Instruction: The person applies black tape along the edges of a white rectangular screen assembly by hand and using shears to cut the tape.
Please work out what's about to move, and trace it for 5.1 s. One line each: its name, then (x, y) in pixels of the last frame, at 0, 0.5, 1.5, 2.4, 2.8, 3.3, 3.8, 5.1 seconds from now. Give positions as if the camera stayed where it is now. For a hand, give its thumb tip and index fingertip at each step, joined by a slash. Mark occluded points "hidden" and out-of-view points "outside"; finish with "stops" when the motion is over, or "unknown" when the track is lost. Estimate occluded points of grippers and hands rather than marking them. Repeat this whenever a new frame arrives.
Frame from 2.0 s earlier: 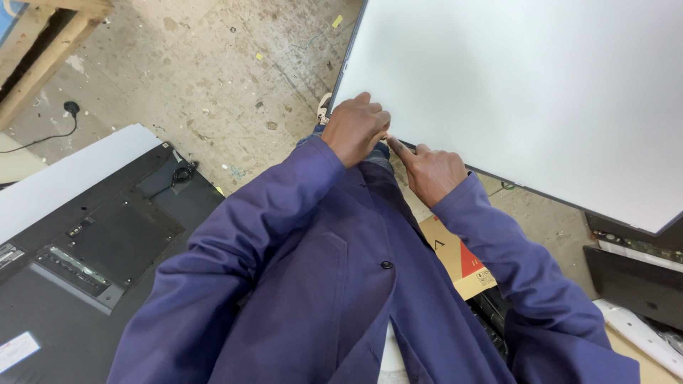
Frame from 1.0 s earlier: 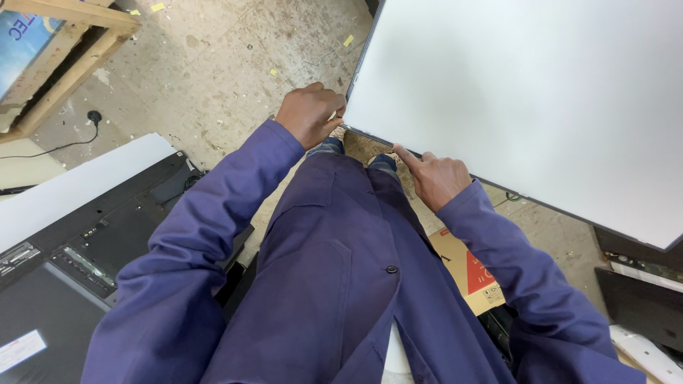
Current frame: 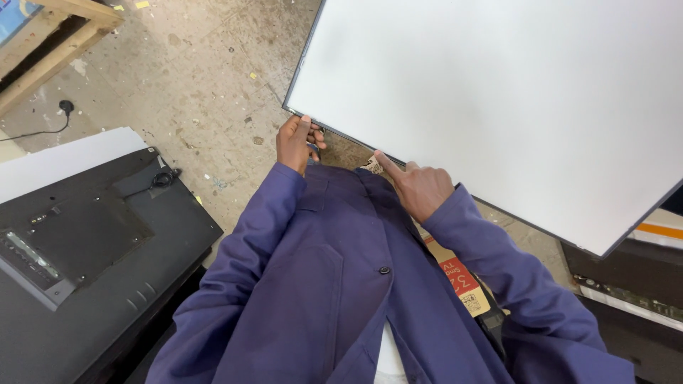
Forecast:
left hand: (305, 118)/(318, 129) (305, 117)/(316, 128) (305, 116)/(316, 128) (391, 156)/(385, 148) (387, 154)/(390, 142) (324, 125)/(319, 117) (329, 128)/(327, 161) (359, 132)/(370, 143)
right hand: (399, 179)/(376, 150) (417, 184)/(396, 158) (417, 182)/(396, 157) (418, 182)/(395, 156) (418, 183)/(397, 159) (416, 183)/(396, 159) (415, 184)/(396, 160) (470, 211)/(457, 184)

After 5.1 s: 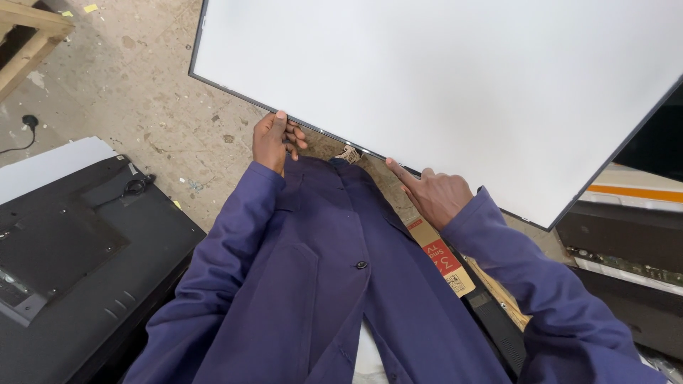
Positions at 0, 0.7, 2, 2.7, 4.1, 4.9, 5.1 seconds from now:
left hand: (280, 113)/(295, 124) (282, 111)/(297, 124) (378, 152)/(369, 144) (352, 142)/(347, 132) (356, 148)/(367, 158) stops
right hand: (405, 187)/(389, 158) (408, 184)/(392, 155) (407, 184)/(391, 155) (407, 186)/(391, 158) (431, 208)/(417, 175) (489, 224)/(475, 195) (488, 225)/(474, 194)

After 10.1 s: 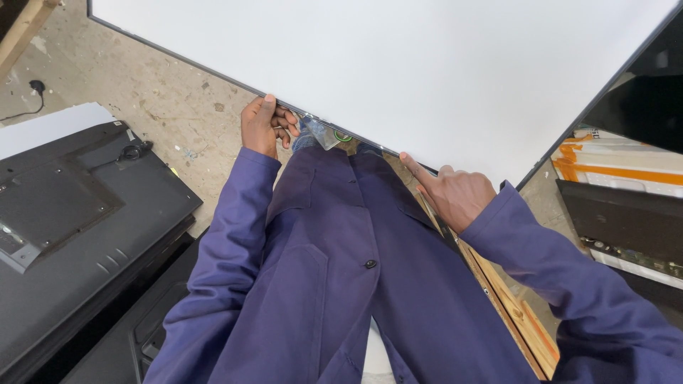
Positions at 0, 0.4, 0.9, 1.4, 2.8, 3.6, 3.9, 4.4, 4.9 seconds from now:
left hand: (270, 96)/(284, 108) (295, 108)/(292, 137) (395, 151)/(391, 141) (341, 129)/(338, 117) (369, 139)/(376, 147) stops
right hand: (421, 188)/(405, 154) (424, 187)/(408, 154) (423, 188)/(407, 154) (421, 190)/(406, 157) (484, 227)/(470, 194) (489, 219)/(475, 188) stops

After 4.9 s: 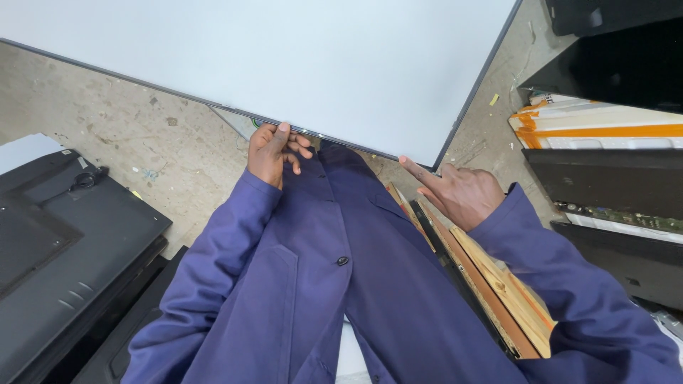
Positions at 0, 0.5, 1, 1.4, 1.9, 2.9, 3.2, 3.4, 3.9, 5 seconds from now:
black tape roll: hidden hidden hidden hidden hidden hidden (479, 177) (496, 185) stops
left hand: (286, 122)/(295, 131) (286, 122)/(296, 130) (284, 121)/(294, 135) (387, 152)/(392, 137) (382, 151)/(379, 141) (381, 168)/(381, 179) (369, 146)/(374, 157) (370, 147)/(375, 158) (369, 147)/(375, 157) (423, 163)/(420, 155)
right hand: (421, 189)/(401, 160) (420, 187)/(401, 160) (421, 187)/(402, 161) (421, 188)/(403, 160) (420, 187)/(402, 158) (422, 187)/(404, 158) (430, 189)/(411, 162) (452, 200)/(430, 173) (454, 200)/(436, 168) (454, 201)/(437, 169)

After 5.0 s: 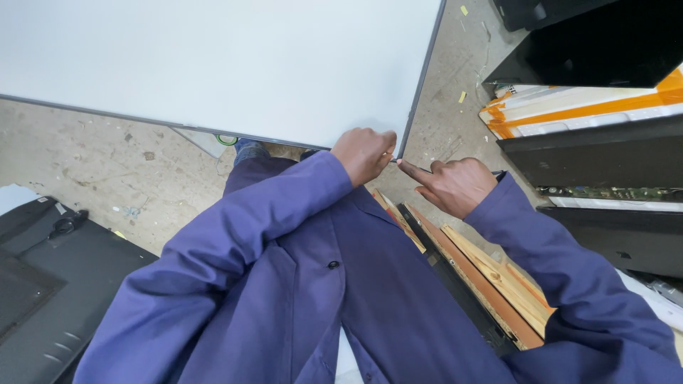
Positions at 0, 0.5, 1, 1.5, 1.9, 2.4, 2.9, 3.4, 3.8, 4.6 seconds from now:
left hand: (388, 157)/(385, 150) (395, 155)/(392, 150) (370, 153)/(373, 142) (329, 148)/(327, 141) (322, 146)/(319, 139) (321, 144)/(317, 137) (351, 149)/(349, 142) (392, 155)/(390, 148) (394, 154)/(392, 148) (398, 153)/(394, 147)

